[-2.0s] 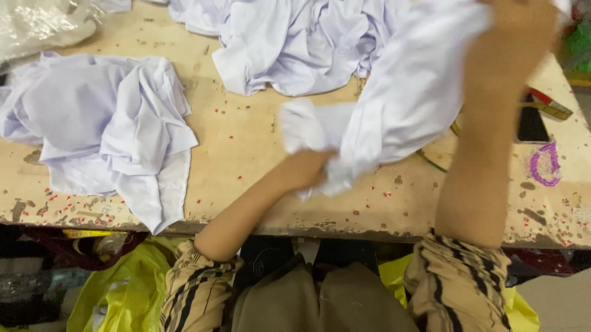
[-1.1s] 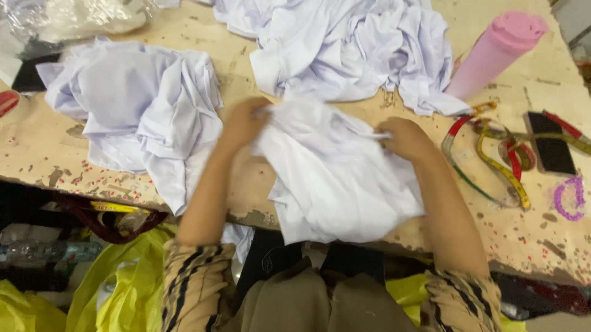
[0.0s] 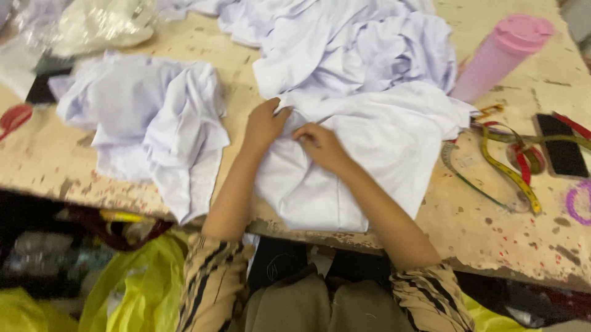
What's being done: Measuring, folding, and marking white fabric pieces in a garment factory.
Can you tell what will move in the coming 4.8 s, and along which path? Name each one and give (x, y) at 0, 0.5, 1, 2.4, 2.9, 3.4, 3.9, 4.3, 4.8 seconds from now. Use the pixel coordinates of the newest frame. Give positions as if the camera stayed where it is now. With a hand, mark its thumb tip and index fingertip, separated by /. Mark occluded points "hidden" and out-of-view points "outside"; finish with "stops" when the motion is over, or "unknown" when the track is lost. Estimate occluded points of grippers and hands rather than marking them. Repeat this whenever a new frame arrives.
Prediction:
white long-sleeved shirt: (360, 157) (368, 152) (351, 156) (352, 147) (359, 141) (368, 140) (364, 147) (369, 147) (369, 143)
left hand: (288, 113)/(280, 109) (310, 136)/(307, 123) (288, 125)/(284, 122) (287, 121)/(281, 125) (301, 121)/(297, 103) (299, 116)/(297, 105) (308, 122)/(311, 109) (317, 131)/(319, 125) (313, 127)/(327, 141)
right hand: (306, 140)/(299, 132) (325, 144)/(320, 128) (401, 117)/(403, 102) (408, 132)/(412, 116) (425, 127)/(434, 119) (485, 119)/(513, 116) (385, 129)/(379, 115) (402, 136)/(399, 123) (332, 164)/(324, 158)

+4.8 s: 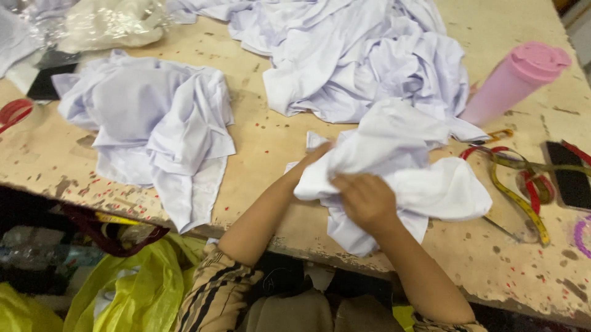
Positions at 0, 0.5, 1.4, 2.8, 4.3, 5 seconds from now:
white long-sleeved shirt: (383, 166) (364, 168) (362, 191) (376, 187) (356, 202) (274, 192)
left hand: (324, 143)/(336, 158) (293, 123)/(297, 116) (346, 156)/(347, 150) (317, 150)/(317, 149) (335, 171)/(335, 165) (252, 117)/(251, 113)
right hand: (345, 186)/(337, 179) (337, 192)/(326, 186) (352, 164)/(356, 158) (424, 166)/(426, 140) (375, 181)/(378, 165) (432, 154)/(436, 135)

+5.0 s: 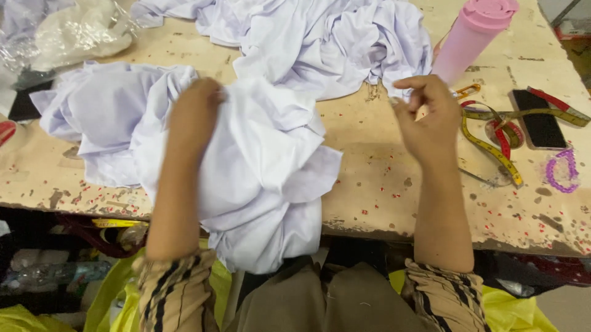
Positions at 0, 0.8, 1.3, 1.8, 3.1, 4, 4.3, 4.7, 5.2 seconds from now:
white long-sleeved shirt: (254, 171) (291, 167) (294, 180) (300, 181) (298, 182) (286, 175) (299, 172) (303, 166) (305, 157)
left hand: (222, 101)/(220, 98) (279, 111)/(284, 111) (282, 122)/(282, 120) (282, 123)/(283, 121) (285, 121)/(287, 118) (281, 117)/(285, 114) (280, 114)/(281, 111) (281, 107)/(283, 105) (276, 107)/(277, 106)
right hand: (389, 109)/(389, 90) (388, 98)/(389, 74) (328, 142)/(324, 128) (402, 123)/(399, 116) (381, 118)/(386, 102) (295, 193)/(301, 179) (362, 137)/(359, 130) (378, 93)/(379, 92) (356, 69)/(360, 67)

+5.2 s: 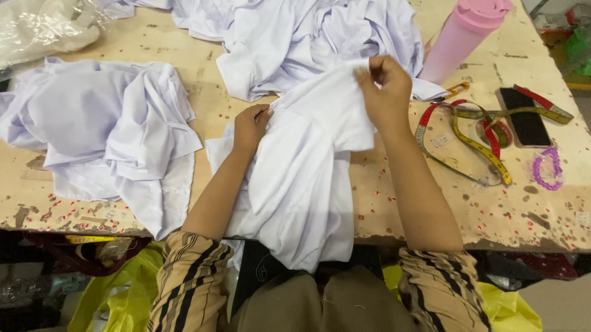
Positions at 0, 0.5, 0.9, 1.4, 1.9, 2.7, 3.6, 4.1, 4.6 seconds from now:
white long-sleeved shirt: (305, 166) (302, 169) (304, 170) (296, 165) (296, 180) (307, 172) (297, 170) stops
left hand: (270, 111)/(271, 109) (270, 114)/(269, 111) (269, 114)/(268, 111) (250, 95)/(251, 88) (257, 121)/(255, 117) (274, 103)/(277, 99) (288, 115)/(285, 104) (290, 117)/(283, 112) (286, 111)/(284, 98)
right hand: (360, 73)/(365, 71) (352, 103)/(365, 92) (348, 97)/(355, 90) (383, 92)/(394, 72) (407, 115)/(429, 95) (364, 144)/(361, 136) (306, 111)/(303, 107) (298, 126)/(297, 104) (302, 123)/(300, 116)

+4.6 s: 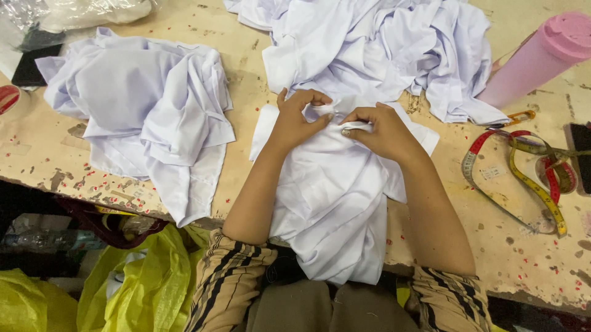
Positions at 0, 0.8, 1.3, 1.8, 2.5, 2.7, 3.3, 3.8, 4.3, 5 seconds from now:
white long-sleeved shirt: (334, 184) (337, 187) (338, 184) (335, 179) (329, 174) (329, 182) (330, 191) (369, 163) (363, 163) (362, 165)
left hand: (329, 119)/(330, 105) (336, 111)/(337, 106) (350, 129)/(343, 130) (326, 109)/(322, 101) (301, 95)/(303, 87) (302, 96)/(304, 87) (312, 97)/(313, 84) (338, 159)/(339, 140) (347, 162)/(345, 151) (341, 158)/(340, 156)
right hand: (345, 135)/(344, 127) (375, 100)/(374, 86) (374, 102)/(373, 99) (394, 118)/(408, 95) (310, 224)/(300, 199) (377, 122)/(397, 99) (351, 142)/(351, 120) (399, 131)/(398, 123) (370, 161)/(367, 153) (371, 151)/(366, 159)

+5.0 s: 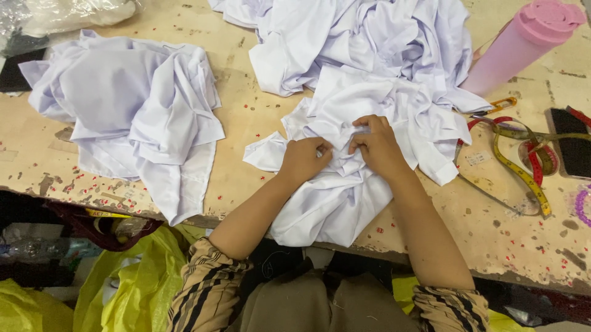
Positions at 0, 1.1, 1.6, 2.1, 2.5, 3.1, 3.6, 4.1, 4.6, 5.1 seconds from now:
white long-sleeved shirt: (349, 157) (347, 160) (356, 158) (341, 151) (297, 180) (291, 176) (286, 161) (285, 161) (282, 160) (279, 159)
left hand: (329, 151)/(328, 149) (324, 138)/(324, 135) (330, 142)/(316, 135) (301, 115)/(288, 95) (308, 149)/(313, 112) (337, 141)/(342, 120) (370, 136)/(376, 131) (374, 158)/(377, 141) (356, 147)/(357, 136) (353, 139)/(353, 132)
right hand: (358, 142)/(353, 151) (347, 136)/(347, 136) (379, 127)/(375, 123) (371, 138)/(374, 121) (392, 153)/(379, 138) (412, 142)/(413, 150) (401, 152)/(403, 142) (401, 142)/(407, 131) (394, 144)/(399, 127) (392, 142)/(396, 124)

